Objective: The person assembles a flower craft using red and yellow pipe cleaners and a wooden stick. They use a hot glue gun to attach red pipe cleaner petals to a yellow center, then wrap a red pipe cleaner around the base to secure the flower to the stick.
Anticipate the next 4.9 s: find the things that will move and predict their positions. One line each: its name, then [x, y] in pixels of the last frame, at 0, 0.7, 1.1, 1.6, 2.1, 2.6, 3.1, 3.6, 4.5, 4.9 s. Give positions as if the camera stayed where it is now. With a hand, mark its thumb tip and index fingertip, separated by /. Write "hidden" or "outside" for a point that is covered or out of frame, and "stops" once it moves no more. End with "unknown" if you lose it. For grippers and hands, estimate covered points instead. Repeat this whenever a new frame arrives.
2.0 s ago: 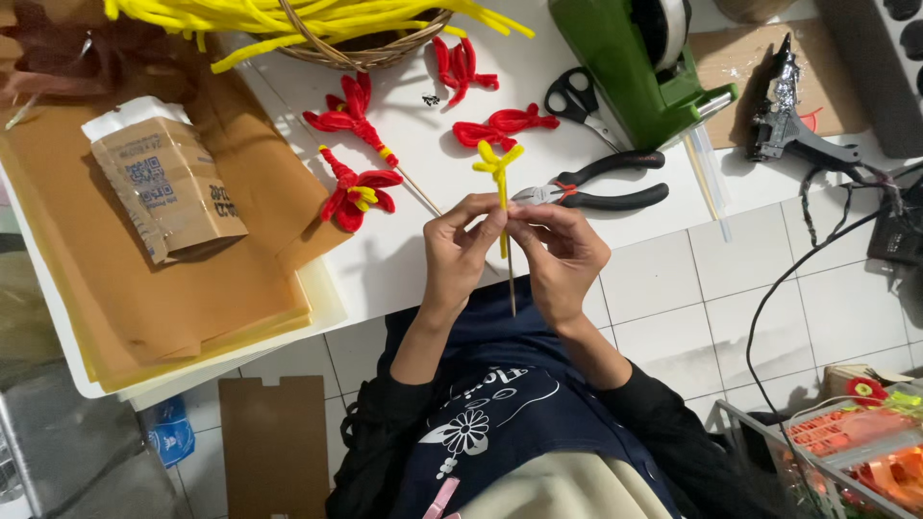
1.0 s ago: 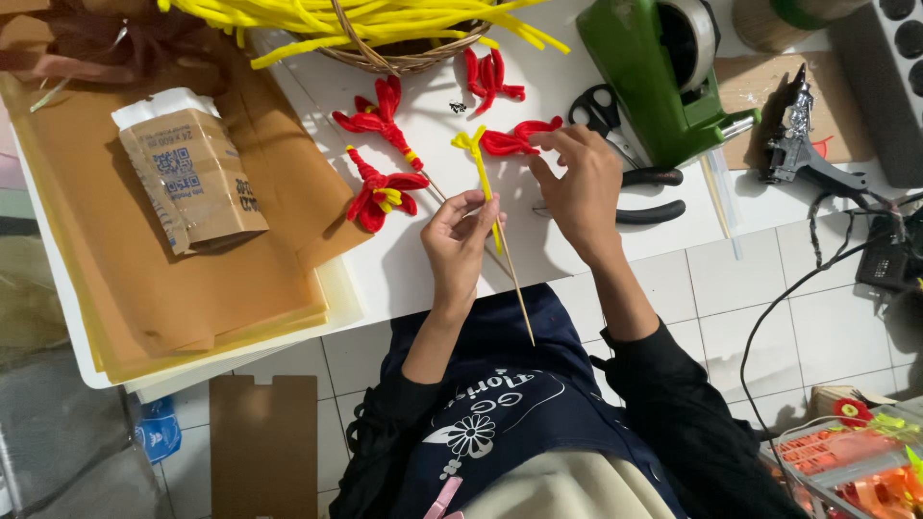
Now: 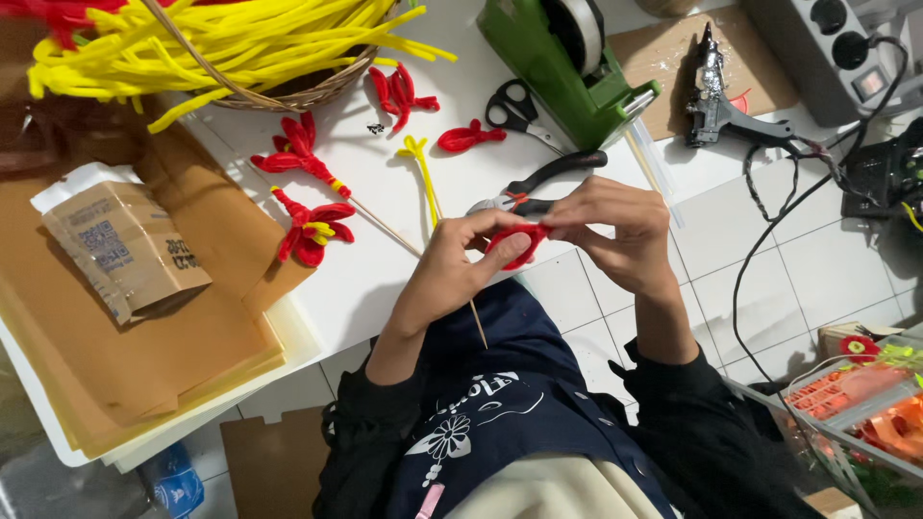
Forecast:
red pipe cleaner petal: [519, 242] [568, 251] [566, 230] [556, 225] [555, 216] [557, 219] [558, 222] [558, 220] [555, 222] [495, 218]
black hot glue gun: [711, 104] [711, 104] [711, 104] [738, 117] [746, 221] [681, 256] [687, 244] [687, 245] [699, 254] [724, 130]
left hand: [530, 239]/[537, 224] [578, 240]/[587, 249] [567, 235]/[576, 225] [556, 226]/[557, 220] [555, 214]/[554, 212] [559, 219]/[556, 219] [561, 220]/[558, 221] [560, 219]/[558, 220] [555, 221]/[556, 220] [475, 220]/[494, 214]
right hand: [539, 228]/[542, 227] [589, 241]/[596, 236] [762, 155]/[785, 84] [752, 155]/[752, 114] [738, 267]/[732, 255] [695, 292]/[689, 287] [699, 280]/[690, 278] [699, 283]/[691, 280] [702, 299]/[687, 249] [748, 167]/[762, 110]

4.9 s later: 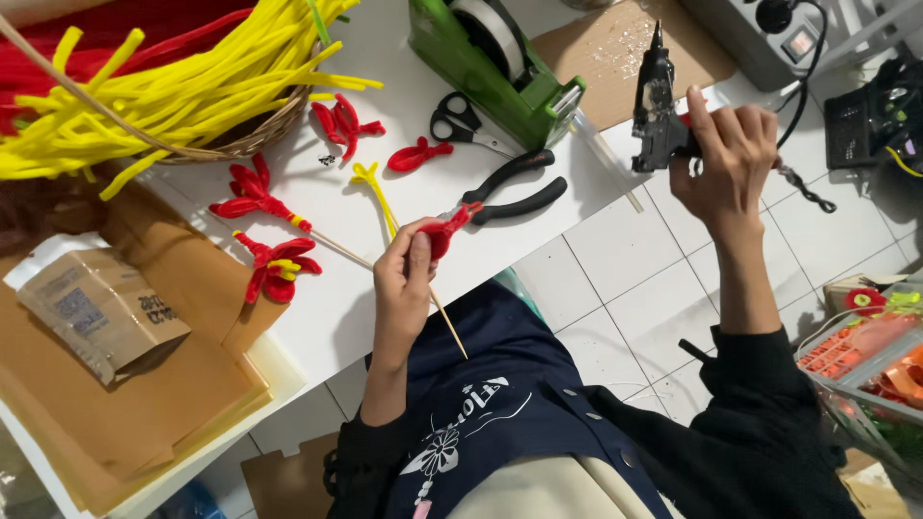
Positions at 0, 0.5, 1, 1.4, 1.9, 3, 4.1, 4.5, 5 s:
wooden stick with yellow pipe cleaner center: [391, 219] [391, 219] [392, 216] [407, 208] [438, 251] [421, 264] stops
red pipe cleaner petal: [444, 231] [335, 255] [296, 255] [295, 272] [294, 293] [323, 275] [361, 241] stops
black hot glue gun: [659, 115] [633, 95] [589, 119] stops
left hand: [424, 235]/[445, 226] [318, 264]/[322, 263] [296, 280]/[301, 273] [262, 290]/[291, 284] [246, 300]/[303, 280] [283, 287]/[325, 241] [388, 268]/[369, 243] [392, 270]/[367, 244] [402, 273]/[372, 251]
right hand: [691, 147]/[692, 91] [682, 140]/[676, 66] [372, 208]/[401, 202] [380, 215]/[386, 210] [422, 277]/[419, 276] [410, 288]/[406, 276] [411, 276]/[408, 269] [408, 276]/[407, 268] [406, 270]/[402, 263]

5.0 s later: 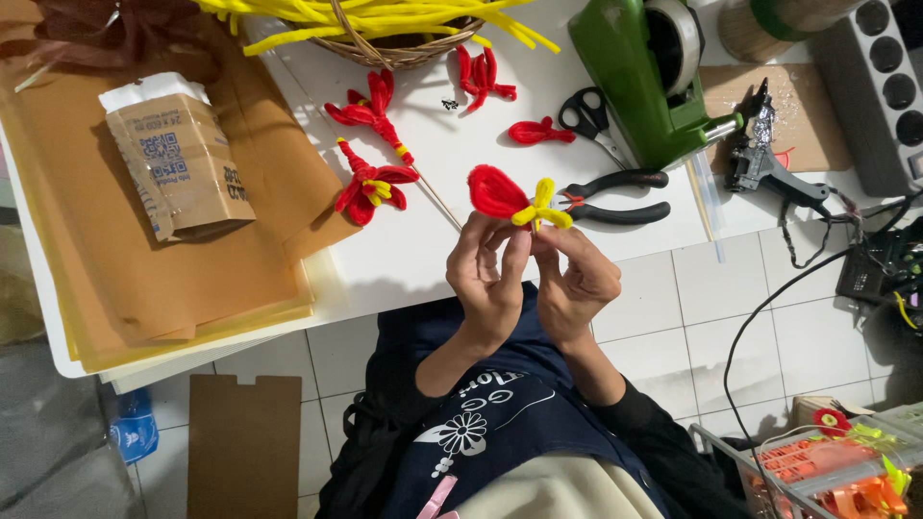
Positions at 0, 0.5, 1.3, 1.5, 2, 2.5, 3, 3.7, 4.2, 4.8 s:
wooden stick with yellow pipe cleaner center: [535, 228] [539, 232] [546, 236] [546, 234] [552, 235] [552, 237] [547, 240] [536, 231] [533, 236] [531, 239]
red pipe cleaner petal: [498, 193] [497, 205] [508, 197] [509, 197] [514, 208] [516, 214] [514, 215] [498, 203] [499, 206] [496, 212]
left hand: [522, 235]/[501, 203] [539, 244]/[504, 206] [531, 231]/[519, 211] [535, 232]/[524, 213] [541, 237]/[535, 219] [541, 236]/[534, 221] [539, 239]/[530, 222] [516, 227]/[514, 206] [520, 230]/[516, 212] [519, 239]/[509, 213]
right hand: [531, 233]/[535, 223] [537, 238]/[540, 230] [538, 244]/[551, 226] [543, 240]/[553, 226] [547, 243]/[556, 230] [544, 245]/[556, 231] [544, 249]/[555, 233] [532, 240]/[535, 221] [529, 239]/[535, 222] [525, 243]/[534, 228]

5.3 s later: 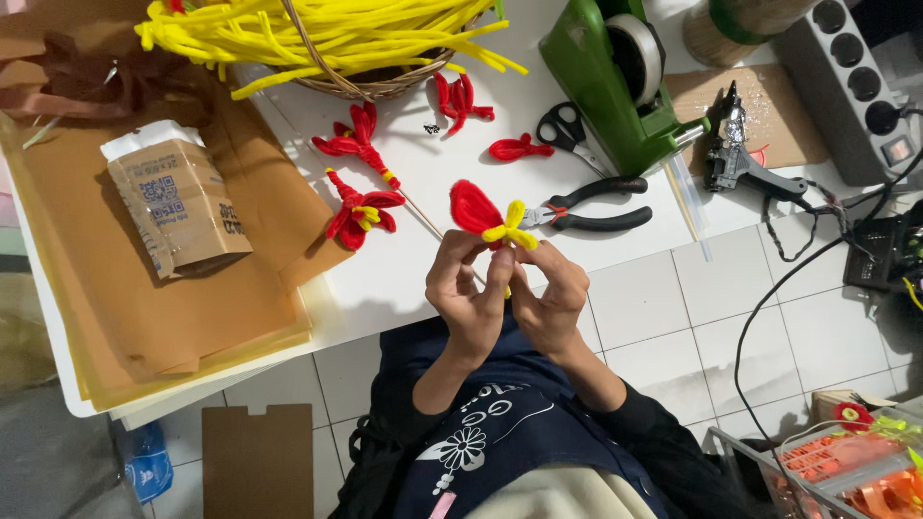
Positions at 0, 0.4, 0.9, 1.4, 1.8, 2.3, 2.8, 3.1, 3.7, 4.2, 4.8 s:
wooden stick with yellow pipe cleaner center: [509, 244] [507, 252] [510, 254] [503, 247] [507, 248] [506, 255] [532, 297] [528, 299] [456, 249] [477, 201] [479, 198]
red pipe cleaner petal: [475, 209] [472, 222] [480, 227] [476, 207] [479, 213] [484, 213] [509, 264] [504, 270] [420, 200] [444, 158] [444, 154]
red pipe cleaner petal: [516, 148] [516, 148] [516, 148] [516, 148] [516, 148] [516, 148] [516, 148] [516, 148] [516, 148] [530, 145] [521, 207]
left hand: [509, 246]/[492, 228] [502, 255]/[486, 236] [503, 260]/[492, 240] [501, 251]/[496, 234] [507, 249]/[499, 230] [505, 254]/[502, 233] [529, 291]/[531, 274] [521, 292]/[525, 276] [445, 242]/[454, 222] [473, 194]/[450, 176] [497, 227]/[487, 198]
right hand: [505, 253]/[509, 239] [503, 265]/[512, 247] [502, 268]/[514, 251] [496, 259]/[505, 244] [500, 260]/[509, 246] [551, 249]/[528, 229] [485, 260]/[470, 257] [473, 268]/[466, 266] [557, 126]/[543, 117] [550, 158]/[552, 145] [538, 216]/[542, 199]

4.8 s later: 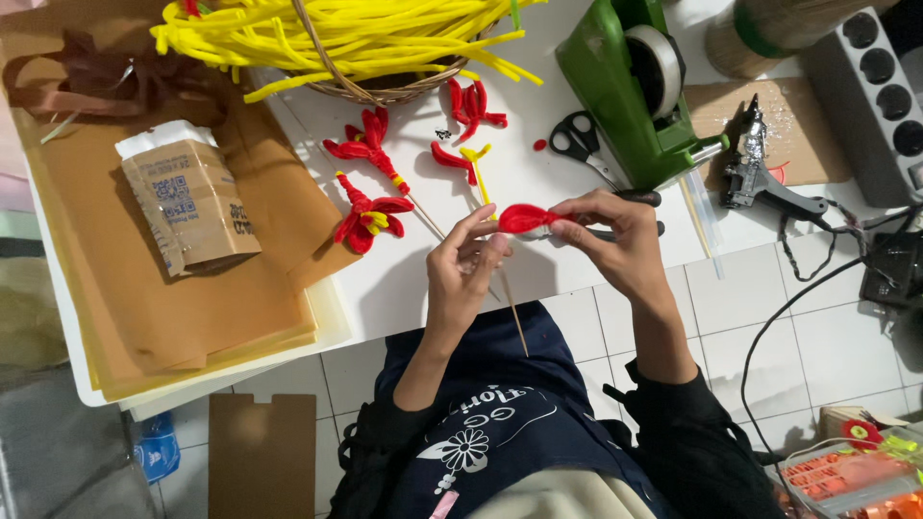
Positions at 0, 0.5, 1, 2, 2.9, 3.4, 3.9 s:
red pipe cleaner petal: [528, 219] [503, 254] [508, 236] [553, 249] [599, 248] [622, 254] [621, 246]
left hand: [502, 238]/[494, 207] [517, 247]/[515, 245] [514, 233]/[509, 203] [533, 246]/[538, 259] [592, 245]/[584, 199] [605, 244]/[597, 232] [598, 249]/[586, 237]
right hand: [544, 228]/[549, 211] [530, 270]/[529, 259] [530, 251]/[531, 243] [549, 231]/[547, 225] [605, 212]/[578, 212] [685, 237]/[683, 221] [777, 222]/[804, 169]

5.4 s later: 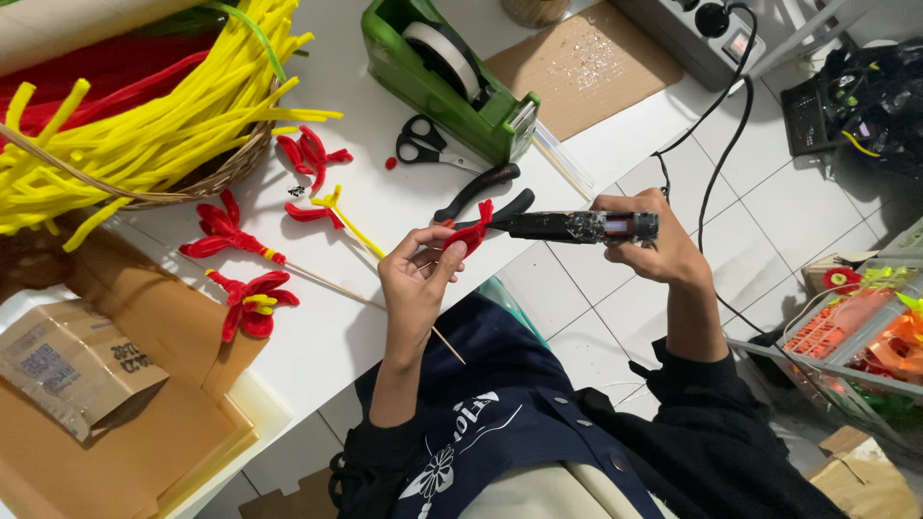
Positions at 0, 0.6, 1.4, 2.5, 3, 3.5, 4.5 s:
wooden stick with yellow pipe cleaner center: [363, 242] [363, 242] [363, 242] [363, 242] [363, 242] [363, 242] [350, 261]
red pipe cleaner petal: [309, 213] [309, 213] [309, 213] [309, 213] [309, 213] [309, 213] [288, 204]
red pipe cleaner petal: [469, 235] [469, 235] [471, 236] [460, 238] [429, 252] [435, 283] [424, 218]
black hot glue gun: [580, 226] [579, 228] [583, 229] [603, 109] [586, 117] stops
left hand: [464, 243]/[454, 233] [466, 244]/[454, 232] [467, 246]/[456, 235] [448, 242]/[439, 223] [401, 251]/[408, 239] [422, 278]/[394, 245] [343, 249]/[322, 225]
right hand: [607, 252]/[601, 245] [606, 252]/[601, 244] [612, 251]/[609, 246] [637, 144]/[644, 122] [651, 111]/[654, 109] [423, 294]/[413, 281] [430, 202]/[423, 197]

